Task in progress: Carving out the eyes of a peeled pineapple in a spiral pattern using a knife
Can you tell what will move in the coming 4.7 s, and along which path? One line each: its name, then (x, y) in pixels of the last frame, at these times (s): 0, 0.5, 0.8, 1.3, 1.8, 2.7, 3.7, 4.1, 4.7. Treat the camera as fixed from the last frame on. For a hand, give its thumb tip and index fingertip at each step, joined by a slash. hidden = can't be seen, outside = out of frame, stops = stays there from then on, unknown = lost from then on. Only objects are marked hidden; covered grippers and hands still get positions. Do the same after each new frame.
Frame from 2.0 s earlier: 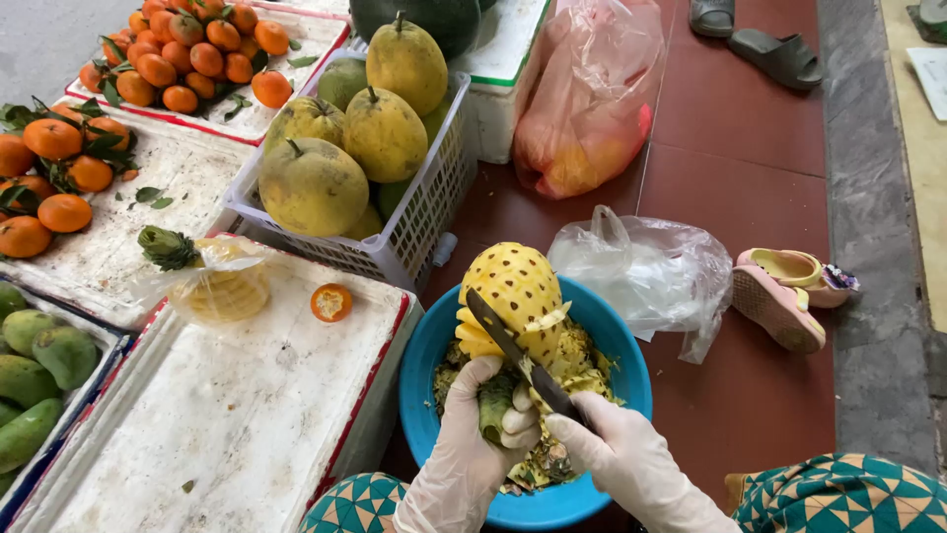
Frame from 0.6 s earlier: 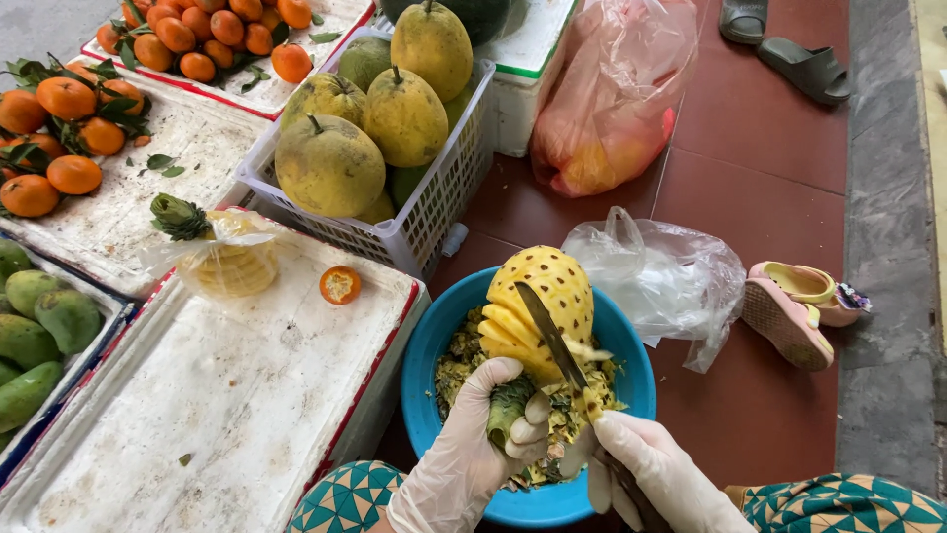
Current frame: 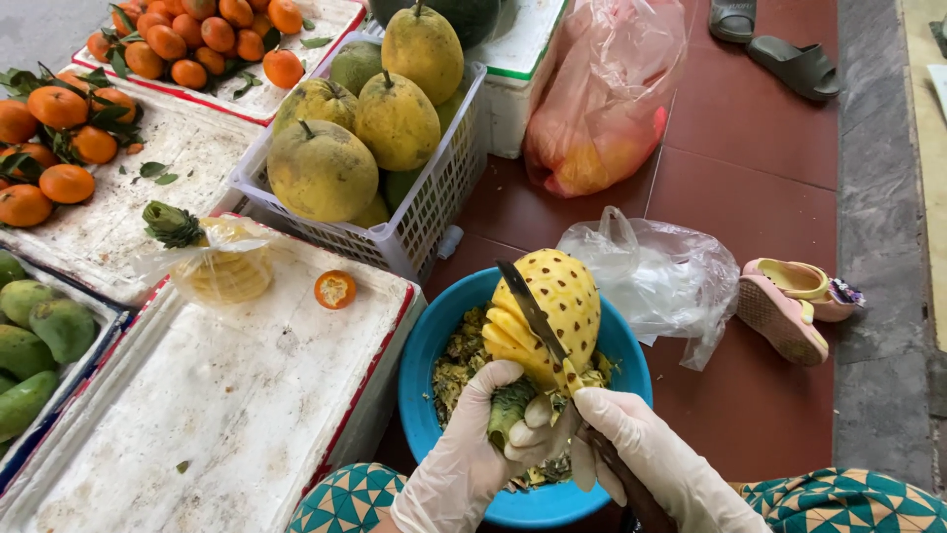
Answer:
peeled pineapple: (543, 315) (521, 297) (504, 291) (511, 306) (533, 331) (543, 353) (574, 361) stops
dark-bladed knife: (556, 352) (574, 408) (571, 413) (618, 414) (585, 401) (584, 472) (595, 460) (584, 441) (632, 449)
left hand: (519, 366)/(536, 407) (509, 357)/(540, 368) (497, 353)/(518, 364) (486, 372)/(507, 415) (506, 395)/(528, 445) (508, 433)/(615, 413) (528, 439)/(648, 439) (527, 439)/(607, 487) (525, 426)/(554, 511)
right hand: (584, 387)/(572, 460) (591, 444)/(581, 477) (603, 464)/(594, 510) (634, 448)/(594, 497) (586, 449)/(602, 434) (614, 532)/(607, 513) (625, 527)/(618, 505) (605, 499)/(612, 500) (676, 508)/outside

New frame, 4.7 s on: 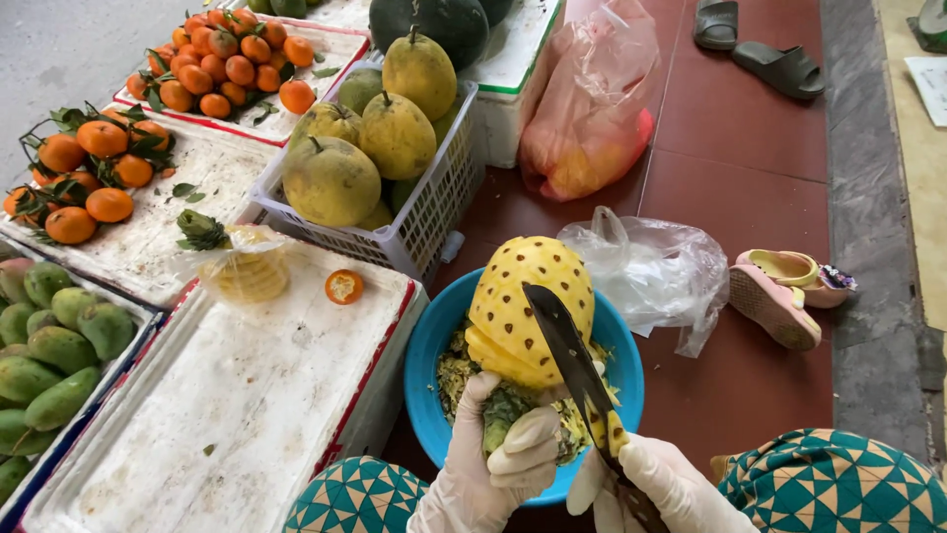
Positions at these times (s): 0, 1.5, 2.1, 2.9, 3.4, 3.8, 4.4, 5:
peeled pineapple: (530, 314) (556, 321) (552, 318) (576, 323) (569, 323) (571, 326) (576, 330) (576, 335)
dark-bladed knife: (587, 391) (654, 386) (580, 410) (572, 377) (611, 391) (606, 394) (597, 379) (595, 358)
left hand: (494, 374)/(517, 440) (529, 395)/(569, 437) (530, 392)/(577, 384) (556, 405)/(571, 418) (536, 396)/(583, 391) (533, 399)/(585, 394) (539, 406)/(580, 405) (555, 413)/(575, 409)
right hand: (622, 434)/(579, 506) (681, 448)/(628, 453) (609, 460)/(612, 457) (596, 433)/(601, 444) (647, 437)/(603, 497) (643, 446)/(603, 489) (627, 431)/(594, 473) (620, 395)/(589, 459)

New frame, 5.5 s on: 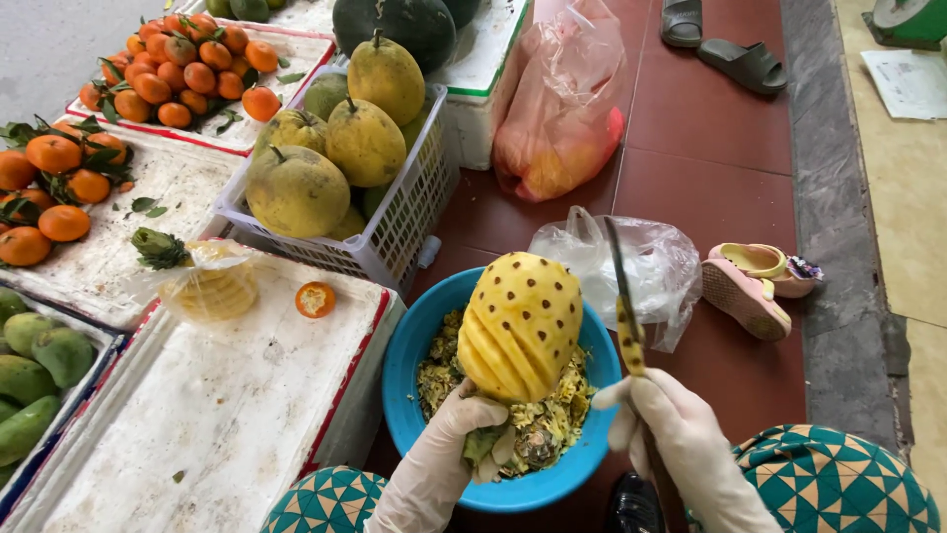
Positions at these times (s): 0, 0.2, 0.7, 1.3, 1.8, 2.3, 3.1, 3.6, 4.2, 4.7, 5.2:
peeled pineapple: (519, 327) (525, 330) (520, 342) (551, 370) (488, 311) (488, 319) (495, 326) (506, 328) (508, 333) (509, 336) (515, 338)
dark-bladed knife: (627, 326) (599, 317) (594, 325) (600, 303) (547, 396) (535, 397) (535, 398) (525, 369) (563, 384) (555, 383) (553, 376)
left hand: (504, 405)/(528, 380) (505, 407)/(538, 389) (503, 443)/(492, 380) (522, 417)/(531, 403) (488, 413)/(502, 406) (484, 421)/(500, 414) (499, 429)/(495, 423) (503, 425)/(496, 400) (492, 431)/(509, 427) (496, 431)/(515, 416) (506, 436)/(511, 438)
right hand: (637, 376)/(601, 404) (599, 376)/(592, 388) (613, 331)/(575, 380) (627, 321)/(598, 389) (587, 450)/(578, 433) (572, 449)/(572, 429) (568, 445)/(570, 427) (559, 424)/(556, 418) (598, 418)/(556, 487) (588, 415)/(554, 483) (583, 413)/(552, 475)

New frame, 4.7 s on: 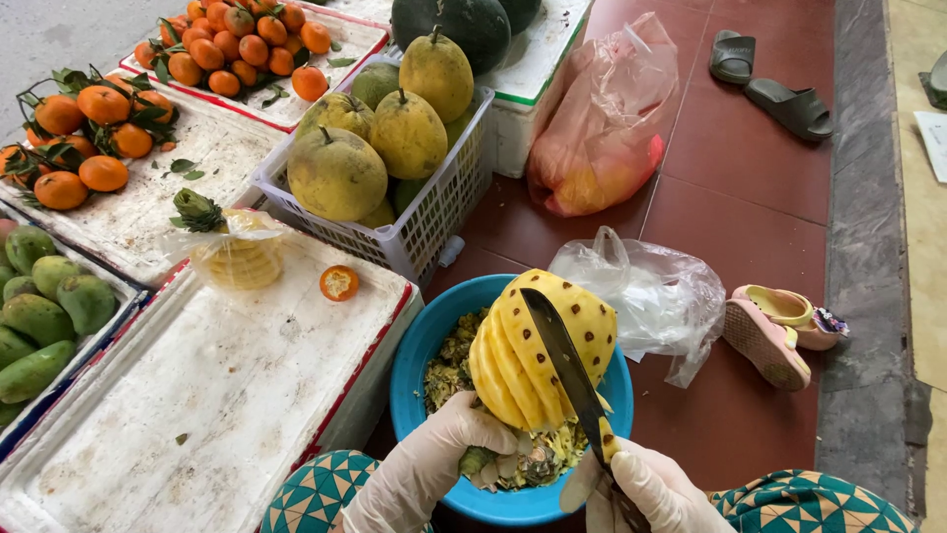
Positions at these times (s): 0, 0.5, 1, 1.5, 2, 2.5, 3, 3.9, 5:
peeled pineapple: (542, 348) (546, 351) (554, 358) (524, 331) (527, 331) (533, 336) (543, 338) (541, 343) (551, 344)
dark-bladed knife: (584, 403) (582, 395) (579, 379) (566, 392) (571, 387) (568, 365) (569, 356) (606, 374) (602, 363)
left hand: (519, 443)/(536, 430) (527, 449)/(529, 451) (529, 456)/(521, 456) (517, 412)/(505, 380) (520, 406)/(507, 374) (516, 398)/(506, 370) (523, 399)/(516, 373) (535, 412)/(523, 374) (533, 419)/(530, 380)
right hand: (617, 440)/(571, 504) (611, 438)/(570, 495) (600, 413)/(573, 479) (589, 448)/(591, 459) (589, 437)/(587, 434) (573, 416)/(579, 428) (575, 408)/(580, 427) (638, 423)/(583, 464) (623, 402)/(569, 457)

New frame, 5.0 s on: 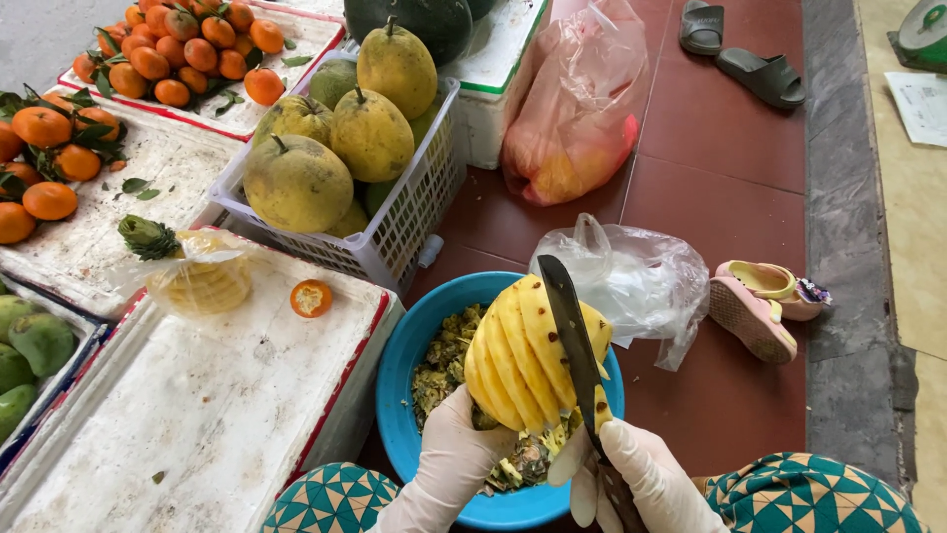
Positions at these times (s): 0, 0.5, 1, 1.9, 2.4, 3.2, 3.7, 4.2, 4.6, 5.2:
peeled pineapple: (533, 351) (521, 348) (496, 336) (518, 345) (517, 354) (494, 328) (498, 337) (522, 356) (515, 354) (516, 344)
dark-bladed knife: (584, 372) (582, 355) (550, 385) (583, 399) (597, 394) (559, 394) (555, 399) (562, 387) (561, 388) (599, 387)
left hand: (519, 431)/(514, 389) (491, 403)/(480, 374) (484, 385)/(459, 359) (507, 394)/(481, 357) (507, 396)/(484, 364) (478, 380)/(468, 347) (504, 412)/(481, 360) (521, 414)/(506, 371) (504, 403)/(481, 355) (525, 417)/(501, 371)
right hand: (608, 412)/(557, 474) (607, 398)/(558, 463) (562, 453)/(563, 465) (589, 476)/(556, 465) (624, 434)/(555, 439) (588, 460)/(589, 462) (579, 469)/(588, 477) (584, 457)/(588, 470) (580, 458)/(586, 480) (642, 446)/(589, 455)

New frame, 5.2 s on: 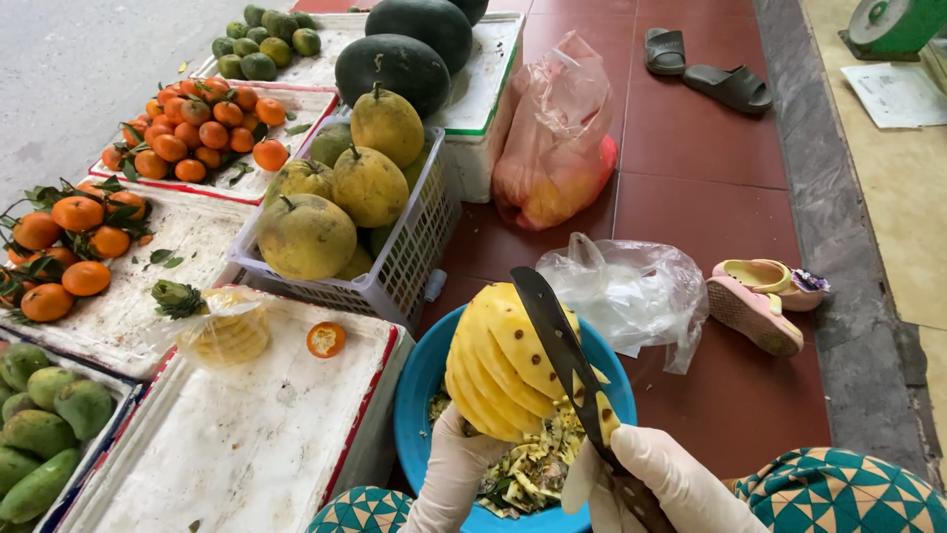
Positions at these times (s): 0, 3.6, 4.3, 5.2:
peeled pineapple: (512, 360) (517, 367) (528, 381) (507, 358)
dark-bladed knife: (580, 383) (593, 377) (588, 346) (555, 409)
left hand: (527, 427)/(502, 387) (502, 471)/(502, 463) (509, 426)/(516, 403) (508, 447)/(516, 439)
right hand: (623, 432)/(579, 447) (639, 413)/(584, 479) (625, 381)/(581, 472) (585, 464)/(594, 459)

